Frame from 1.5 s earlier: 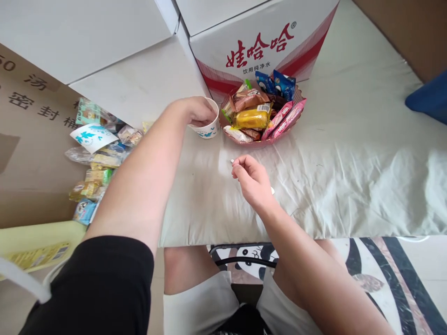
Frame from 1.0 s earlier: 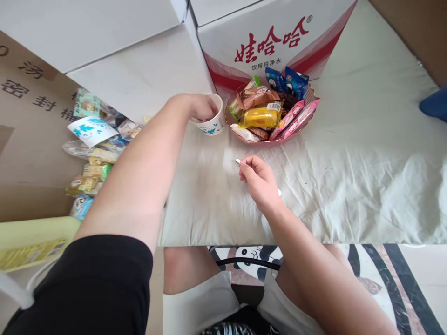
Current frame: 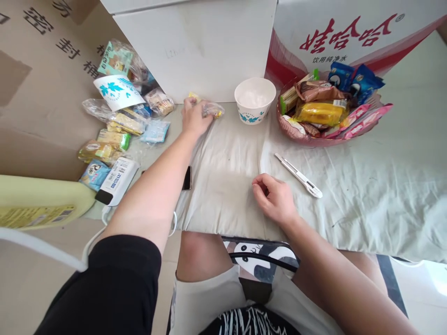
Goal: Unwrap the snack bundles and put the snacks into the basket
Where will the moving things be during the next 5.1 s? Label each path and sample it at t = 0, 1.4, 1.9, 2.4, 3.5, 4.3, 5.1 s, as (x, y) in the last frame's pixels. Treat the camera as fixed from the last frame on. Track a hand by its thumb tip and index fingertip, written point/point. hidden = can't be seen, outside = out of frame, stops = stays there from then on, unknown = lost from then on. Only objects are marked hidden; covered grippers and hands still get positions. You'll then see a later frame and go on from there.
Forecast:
white utility knife: (299, 176) (299, 176) (299, 176) (291, 165) (283, 174) (270, 167) (294, 163)
bunch of yellow snack bars: (207, 108) (262, 187) (260, 173) (253, 169) hidden (251, 158) (262, 167)
clear plastic wrap: (209, 109) (259, 180) (257, 168) (251, 164) hidden (249, 161) (261, 165)
left hand: (214, 116)/(211, 106) (262, 187)/(259, 159) (267, 174)/(249, 149) (258, 164)/(249, 153) unknown
right hand: (256, 186)/(254, 189) (265, 181)/(260, 167) (284, 175)/(281, 162) (287, 171)/(283, 168) (273, 176)/(277, 174) (268, 180)/(272, 175) (297, 170)/(292, 164)

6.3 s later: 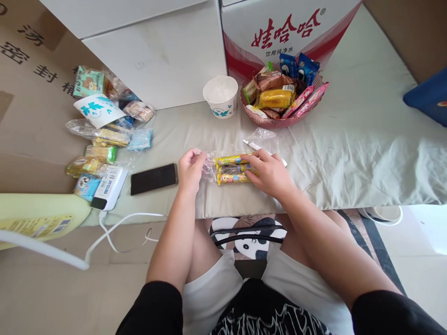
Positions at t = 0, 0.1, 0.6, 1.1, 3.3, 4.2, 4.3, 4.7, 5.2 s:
bunch of yellow snack bars: (234, 168) (235, 168) (236, 170) (236, 171) (287, 78) (294, 85) stops
clear plastic wrap: (211, 167) (210, 168) (216, 175) (217, 194) (201, 170) (216, 174) (216, 169) (234, 163) (235, 167)
left hand: (206, 152)/(202, 157) (204, 151)/(200, 158) (205, 150)/(204, 159) (221, 164)/(221, 166) (212, 145)/(211, 157) (206, 147)/(203, 164) (200, 143)/(202, 159) (194, 145)/(201, 152) (212, 170)/(213, 160)
right hand: (248, 168)/(242, 160) (248, 167)/(243, 164) (247, 182)/(244, 186) (240, 183)/(230, 161) (264, 99)/(264, 84) (243, 164)/(243, 145) (253, 156)/(255, 141) (267, 151)/(270, 137) (274, 138)/(282, 125)

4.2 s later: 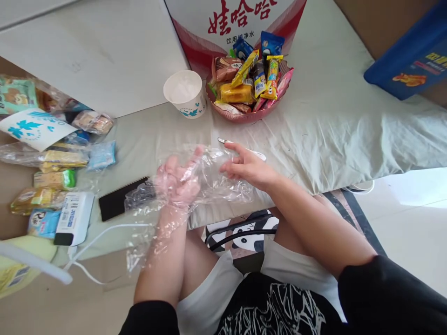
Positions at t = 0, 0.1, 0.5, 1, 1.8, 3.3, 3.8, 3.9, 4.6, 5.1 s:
clear plastic wrap: (192, 184) (191, 179) (211, 168) (212, 173) (202, 169) (202, 163) (183, 212) (194, 220) (211, 181) (241, 217)
left hand: (175, 157)/(177, 176) (167, 154)/(174, 170) (162, 156)/(172, 163) (186, 182)/(187, 169) (139, 166)/(125, 157) (154, 176)/(147, 184) (95, 238)/(114, 242) (90, 233)/(114, 242) (166, 181)/(159, 169) (198, 192)/(201, 173)
right hand: (219, 169)/(218, 146) (229, 159)/(229, 141) (242, 151)/(244, 134) (247, 136)/(255, 119) (273, 134)/(276, 109) (257, 152)/(257, 152) (252, 195)/(264, 207) (257, 198)/(267, 207) (258, 152)/(261, 138) (222, 179)/(215, 191)

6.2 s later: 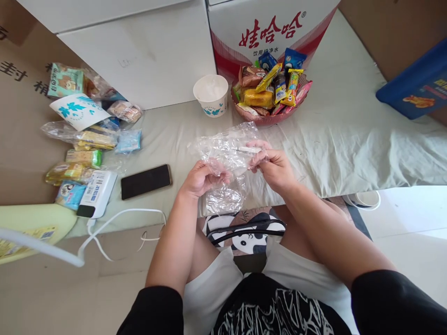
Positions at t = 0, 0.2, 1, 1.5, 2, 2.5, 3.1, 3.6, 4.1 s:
clear plastic wrap: (227, 163) (230, 167) (233, 173) (233, 161) (233, 166) (236, 166) (236, 152) (233, 163) (241, 164)
left hand: (221, 170)/(218, 170) (209, 152)/(216, 168) (222, 165)/(208, 158) (222, 168)/(216, 148) (225, 168)/(224, 163) (211, 158)/(210, 168) (209, 156)/(197, 147) (239, 169)/(241, 165) (230, 161)/(230, 166)
right hand: (252, 162)/(250, 168) (252, 161)/(255, 170) (243, 161)/(244, 144) (242, 162)/(244, 150) (238, 169)/(237, 162) (267, 141)/(253, 159) (251, 157)/(255, 157) (237, 166)/(240, 170) (240, 164)/(250, 164)

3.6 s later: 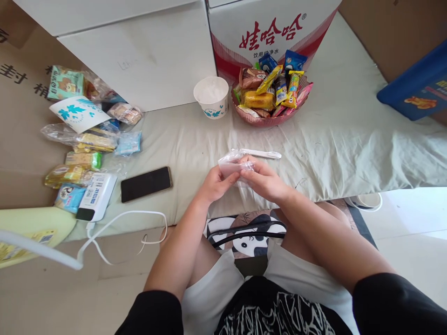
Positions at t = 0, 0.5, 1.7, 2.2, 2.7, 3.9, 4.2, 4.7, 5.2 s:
clear plastic wrap: (234, 165) (242, 166) hidden (211, 93) stops
bunch of light blue snack packets: (128, 143) (128, 143) (128, 143) (128, 143) hidden (226, 165) (237, 161) (232, 157) (210, 148)
clear plastic wrap: hidden hidden (117, 162) (117, 162) hidden (229, 167) (239, 161) (233, 158) (209, 148)
left hand: (241, 171)/(243, 166) (231, 163)/(232, 168) (203, 145)/(204, 161) (217, 155)/(211, 166) (212, 168)/(215, 171) (226, 161)/(221, 160) (228, 158)/(226, 153) (228, 158)/(216, 146) (217, 154)/(199, 144)
right hand: (239, 168)/(242, 172) (242, 166)/(251, 166) unknown

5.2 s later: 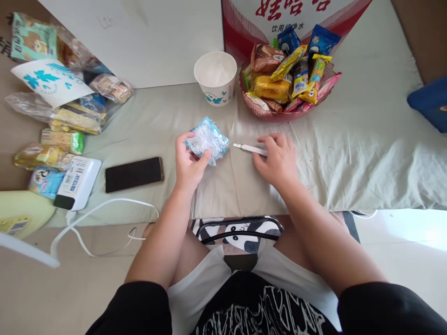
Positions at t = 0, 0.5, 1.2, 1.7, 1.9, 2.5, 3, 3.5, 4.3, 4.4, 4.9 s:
white utility knife: (254, 150) (227, 152) (257, 144) (257, 149) (257, 149) (257, 149) (257, 149) (257, 149) (257, 149) (257, 149) hidden
bunch of light blue snack packets: (208, 141) (212, 146) (213, 145) (232, 167) (229, 164) (227, 151) (227, 159) (226, 161) (231, 160) (235, 158) (246, 150)
clear plastic wrap: (207, 142) (210, 148) (212, 145) (208, 151) (206, 152) (207, 151) (198, 162) (208, 183) (209, 172) (212, 169) (221, 167)
left hand: (216, 151)/(195, 135) (221, 160)/(204, 142) (216, 156)/(199, 141) (208, 148)/(200, 144) (199, 147)/(192, 147) (195, 156)/(194, 153) (175, 149)/(171, 153) (199, 169)/(197, 165) (208, 158)/(201, 167) (209, 158)/(202, 167) (213, 156)/(221, 154)
right hand: (255, 152)/(255, 145) (233, 159)/(231, 165) (259, 151)/(255, 144) (241, 173)/(225, 157) (247, 163)/(236, 163) (253, 152)/(247, 148) (257, 165)/(245, 165) (240, 189)/(238, 189) (230, 176)/(231, 161) (233, 173)/(234, 158) (240, 158)/(241, 153)

